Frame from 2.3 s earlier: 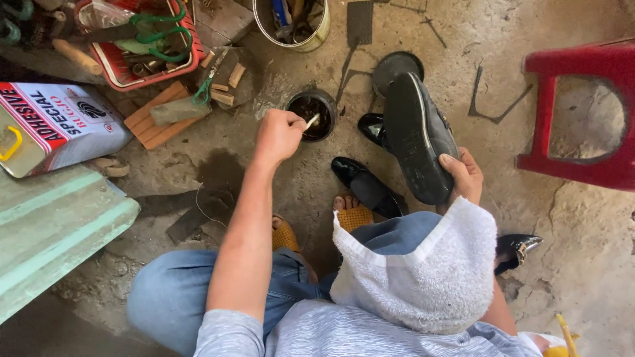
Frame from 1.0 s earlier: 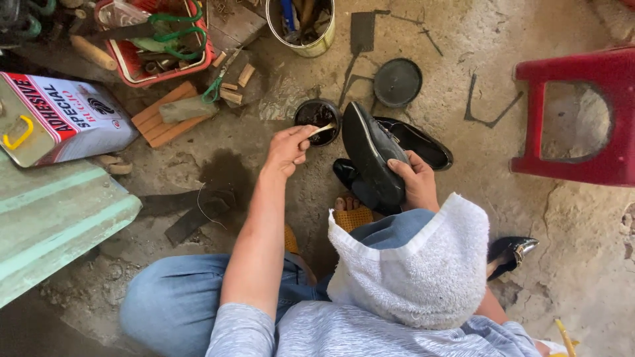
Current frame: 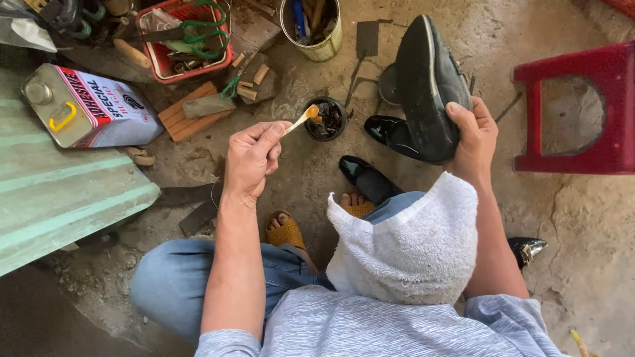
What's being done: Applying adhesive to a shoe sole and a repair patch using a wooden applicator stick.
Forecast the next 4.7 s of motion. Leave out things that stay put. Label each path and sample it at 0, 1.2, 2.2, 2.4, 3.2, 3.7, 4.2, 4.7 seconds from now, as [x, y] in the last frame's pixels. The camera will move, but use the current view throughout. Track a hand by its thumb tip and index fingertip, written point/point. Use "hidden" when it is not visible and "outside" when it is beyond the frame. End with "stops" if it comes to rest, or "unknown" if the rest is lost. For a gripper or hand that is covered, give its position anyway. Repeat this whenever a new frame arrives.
black leather loafer with rubber sole: [433, 89] [382, 108] [379, 101] [381, 98] [409, 93] [396, 92] [371, 105] [364, 108]
cream toothbrush glue applicator: [298, 122] [391, 163] [408, 184] [400, 151] [401, 152] [421, 180] [423, 202] [349, 125]
left hand: [280, 125]/[287, 124] [349, 212]/[370, 187] [367, 207]/[397, 201] [369, 196]/[401, 189] [359, 191]/[391, 178] [364, 205]/[396, 187] [360, 221]/[392, 207] [304, 169]/[319, 147]
right hand: [452, 103]/[456, 107] [469, 120]/[425, 124] [439, 93]/[412, 98] [441, 87]/[413, 96] [466, 83]/[427, 76] [454, 87]/[421, 79] [435, 97]/[399, 103] [433, 105]/[402, 113]

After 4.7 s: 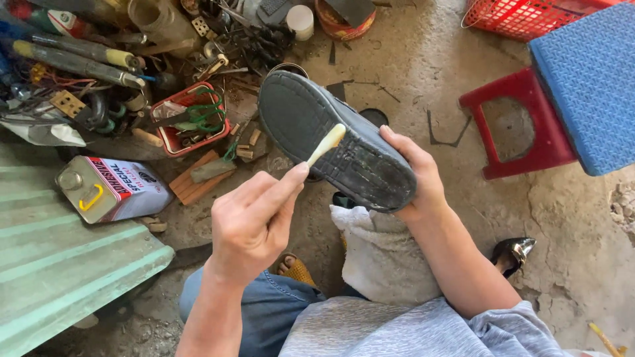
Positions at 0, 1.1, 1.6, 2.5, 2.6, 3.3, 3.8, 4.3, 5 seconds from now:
black leather loafer with rubber sole: [335, 141] [344, 123] [348, 115] [369, 107] [370, 106] [331, 127] [320, 139] [338, 126] [374, 113]
cream toothbrush glue applicator: [321, 149] [349, 183] [326, 157] [373, 172] [402, 196] [329, 140] [319, 140] [321, 151] [311, 167]
left hand: [297, 186]/[303, 166] [316, 210]/[334, 193] [306, 200]/[327, 181] [347, 210]/[376, 192] [363, 226]/[383, 206] [303, 173]/[322, 157] [289, 176]/[314, 156] [287, 181]/[312, 168] [303, 176]/[306, 180]
right hand: [385, 130]/[364, 140] [390, 117]/[370, 127] [395, 111]/[378, 124] [411, 102]/[387, 102] [414, 104]/[390, 96] [382, 119]/[366, 134] [369, 124]/[356, 142] [385, 118]/[370, 129] [421, 105]/[395, 101]

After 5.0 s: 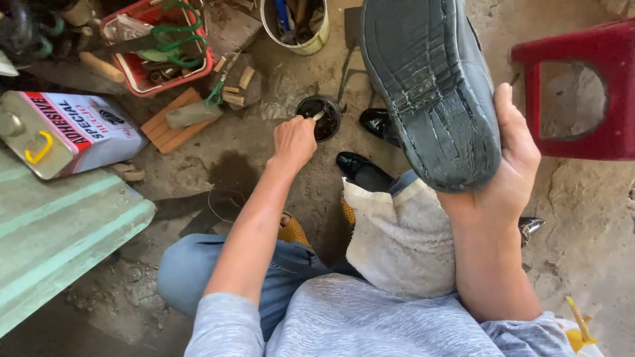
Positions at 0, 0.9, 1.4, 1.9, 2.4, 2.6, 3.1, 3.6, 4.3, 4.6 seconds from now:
black leather loafer with rubber sole: [432, 87] [419, 76] [419, 82] [384, 109] [383, 111] [382, 110] [402, 93] [418, 92] [398, 105] [385, 119]
cream toothbrush glue applicator: [316, 118] [327, 133] [301, 134] [358, 180] [338, 195] [357, 163] [390, 225] [421, 222] [418, 179] [429, 199]
left hand: [305, 129]/[308, 133] [321, 134]/[327, 137] [283, 142]/[295, 140] [314, 210]/[332, 196] [298, 221]/[317, 208] [305, 198]/[329, 185] [340, 237]/[362, 220] [365, 236]/[405, 230] [368, 226]/[408, 210] [371, 233]/[414, 217]
right hand: [508, 87]/[470, 74] [495, 78]/[456, 61] [495, 87]/[457, 72] [454, 104]/[419, 107] [453, 104]/[423, 113] [454, 105]/[427, 113] [470, 98]/[445, 103] [483, 96]/[445, 99] [466, 100]/[436, 117] [447, 100]/[418, 126]

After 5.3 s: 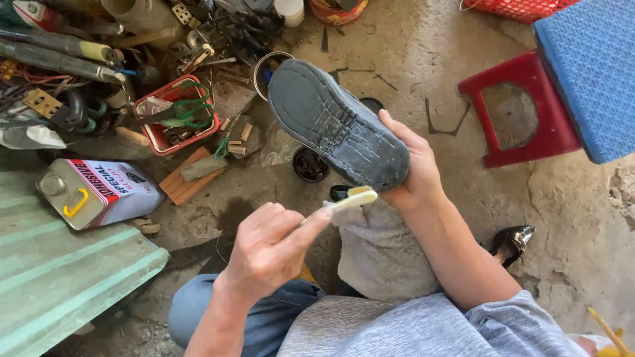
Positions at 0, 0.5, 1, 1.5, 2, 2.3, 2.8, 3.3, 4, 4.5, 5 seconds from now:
black leather loafer with rubber sole: [338, 125] [322, 129] [336, 121] [361, 102] outside outside hidden hidden hidden hidden hidden
cream toothbrush glue applicator: [346, 202] [355, 183] [361, 183] [276, 175] [218, 157] [217, 163] [222, 156] [225, 179] [202, 199] [208, 198] [211, 194]
black rubber heel patch: [363, 205] [363, 205] [363, 205] [363, 205] [363, 205] [363, 205] [363, 205] [363, 205] [363, 205] [416, 206] [431, 194]
black patent flat shoe: [340, 192] [340, 192] [340, 192] [340, 192] [340, 192] [340, 192] [340, 192] [340, 192] [340, 192] [415, 204] [428, 187]
left hand: [310, 227]/[333, 212] [314, 206]/[338, 189] [327, 211]/[351, 194] [262, 208]/[269, 194] [212, 185]/[221, 170] [211, 192]/[219, 176] [215, 185]/[222, 169] [214, 202]/[216, 190] [196, 214]/[196, 207] [200, 213]/[201, 206] [204, 208]/[204, 202]
right hand: [380, 113]/[360, 120] [368, 111]/[351, 126] [382, 113]/[363, 125] [408, 104]/[391, 101] outside outside unknown

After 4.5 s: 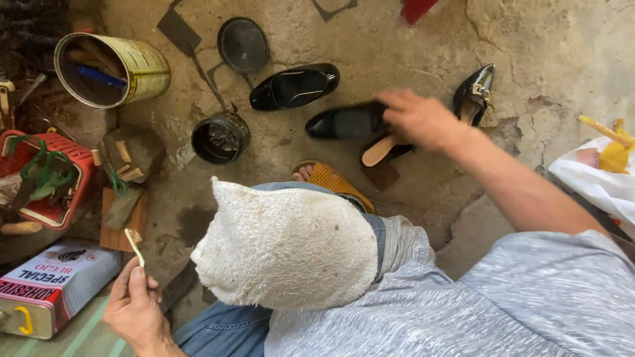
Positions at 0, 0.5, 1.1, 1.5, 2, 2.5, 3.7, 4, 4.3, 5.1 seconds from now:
cream toothbrush glue applicator: [136, 249] [134, 245] [140, 235] [159, 232] [222, 143] [216, 127] [204, 148] [205, 149] [209, 145] [28, 255]
black rubber heel patch: [355, 121] [365, 98] [368, 45] [296, 12] [300, 5] outside [257, 155] [252, 119] [209, 92] [96, 236]
black rubber heel patch: hidden hidden hidden [290, 21] [289, 3] stops
black patent flat shoe: [352, 121] [337, 102] stops
left hand: [138, 269]/[137, 259] [136, 264]/[134, 255] [141, 254]/[140, 244] [162, 251]/[158, 245] [220, 160]/[227, 167] [216, 148]/[223, 152] [198, 160]/[200, 153] [206, 163]/[211, 154] [203, 158]/[208, 152] [49, 292]/[34, 285]
right hand: [404, 129]/[387, 119] [361, 100]/[394, 87] [382, 21]/outside [314, 6]/outside [311, 26]/outside [310, 26]/outside [261, 159]/[256, 152] [249, 123]/[245, 106] [212, 84]/[207, 83] [68, 235]/[59, 238]

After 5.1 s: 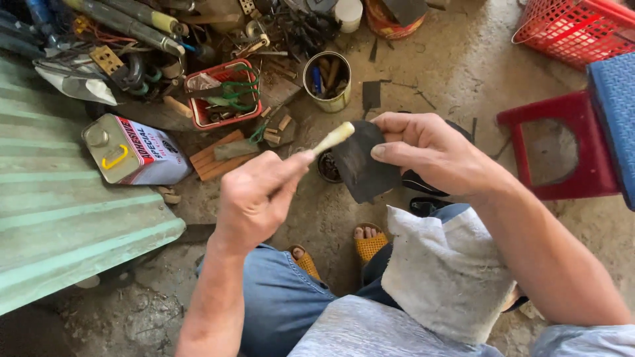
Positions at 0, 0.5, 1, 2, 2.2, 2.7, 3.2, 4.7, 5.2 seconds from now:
cream toothbrush glue applicator: [327, 142] [341, 191] [300, 154] [346, 165] [349, 165] [326, 157] [326, 159] [310, 132] [295, 127]
black rubber heel patch: [365, 162] [365, 130] [358, 171] [362, 107] [361, 102] [350, 166] [360, 112] [348, 126] [343, 132]
left hand: [300, 166]/[315, 157] [299, 210]/[330, 200] [280, 184]/[294, 171] [318, 195]/[337, 181] [322, 189]/[343, 177] [303, 185]/[317, 174] [295, 188]/[320, 170] [277, 160]/[302, 144] [278, 157]/[290, 145]
right hand: [368, 151]/[351, 147] [377, 127]/[359, 111] [364, 161]/[346, 146] [378, 113]/[383, 107] [377, 106]/[377, 92] [349, 154]/[332, 142] [368, 111]/[371, 96] [343, 128]/[351, 103] [335, 142]/[333, 113]

